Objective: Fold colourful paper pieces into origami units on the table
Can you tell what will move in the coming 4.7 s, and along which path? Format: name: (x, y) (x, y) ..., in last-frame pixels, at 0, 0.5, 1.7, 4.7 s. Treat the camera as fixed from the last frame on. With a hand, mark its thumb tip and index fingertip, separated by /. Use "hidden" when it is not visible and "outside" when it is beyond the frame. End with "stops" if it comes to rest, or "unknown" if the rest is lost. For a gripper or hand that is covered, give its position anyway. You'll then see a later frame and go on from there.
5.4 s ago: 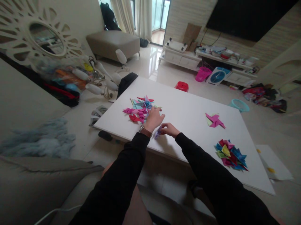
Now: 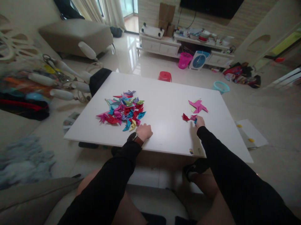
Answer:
large pink and pale green origami pieces: (198, 106) (198, 106) hidden (111, 100)
small red and pink origami pieces: (170, 110) (151, 102) hidden hidden
left hand: (151, 132)/(149, 129) (145, 127)/(143, 125) (151, 130)/(149, 129) (156, 112)/(158, 113)

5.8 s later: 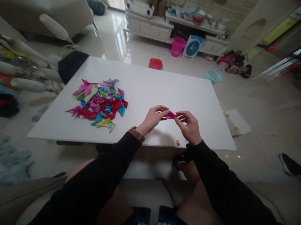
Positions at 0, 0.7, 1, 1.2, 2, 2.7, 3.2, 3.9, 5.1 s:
magenta origami unit: (171, 115) (169, 116) (169, 118) (169, 118) (170, 119) (170, 119) (169, 119) (168, 120) (148, 130)
left hand: (169, 110)/(169, 111) (170, 117)/(170, 115) (170, 118)/(170, 116) (170, 119)/(170, 117) (171, 119)/(171, 117) (171, 119)/(171, 118) (171, 119)/(171, 118) (168, 122)/(169, 117) (135, 125)/(133, 122)
right hand: (175, 118)/(175, 115) (173, 118)/(173, 116) (171, 120)/(171, 117) (172, 120)/(171, 118) (172, 120)/(171, 119) (171, 120)/(171, 119) (172, 120)/(171, 119) (172, 119)/(171, 120) (151, 129)/(152, 130)

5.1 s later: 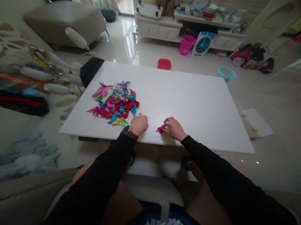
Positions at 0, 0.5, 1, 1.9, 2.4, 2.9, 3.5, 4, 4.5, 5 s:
light green origami unit: (125, 124) hidden hidden (165, 123) (167, 125) stops
left hand: (147, 124)/(144, 121) (134, 123)/(130, 120) (133, 123)/(130, 121) (160, 124)/(165, 124) (162, 124)/(164, 124) (165, 125)/(168, 124) (167, 125)/(171, 123) (168, 125)/(169, 124) (166, 127)/(169, 125) (166, 127)/(169, 126)
right hand: (162, 128)/(162, 129) (166, 127)/(166, 127) (173, 127)/(172, 128) (170, 126)/(169, 124) (169, 125)/(166, 123) (169, 127)/(166, 127) (170, 127)/(169, 128) stops

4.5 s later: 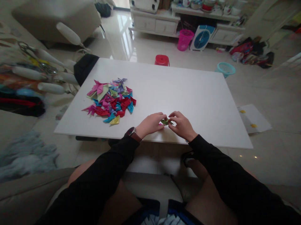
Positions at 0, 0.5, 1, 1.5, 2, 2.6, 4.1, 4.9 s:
blue origami unit: (130, 108) (130, 108) (130, 108) (130, 108) (130, 108) (130, 108) (130, 108) (153, 114)
left hand: (164, 124)/(166, 123) (163, 125)/(166, 123) (163, 125)/(166, 123) (163, 125)/(166, 124) (163, 125)/(166, 124) (151, 125)/(155, 124) (136, 118)/(129, 112) (147, 119)/(149, 117)

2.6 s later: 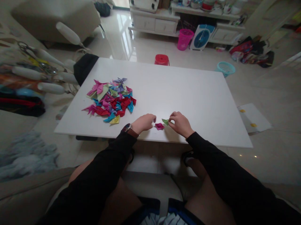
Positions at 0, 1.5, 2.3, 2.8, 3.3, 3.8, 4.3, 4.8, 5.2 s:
blue origami unit: (130, 108) (130, 108) (153, 114) (157, 120) stops
left hand: (151, 124)/(155, 123) (136, 117)/(129, 112) (147, 118)/(149, 116) (153, 124)/(155, 122) (155, 125)/(158, 122) (154, 126)/(157, 125) (152, 121)/(154, 117) (135, 115)/(130, 111) (136, 115)/(130, 113)

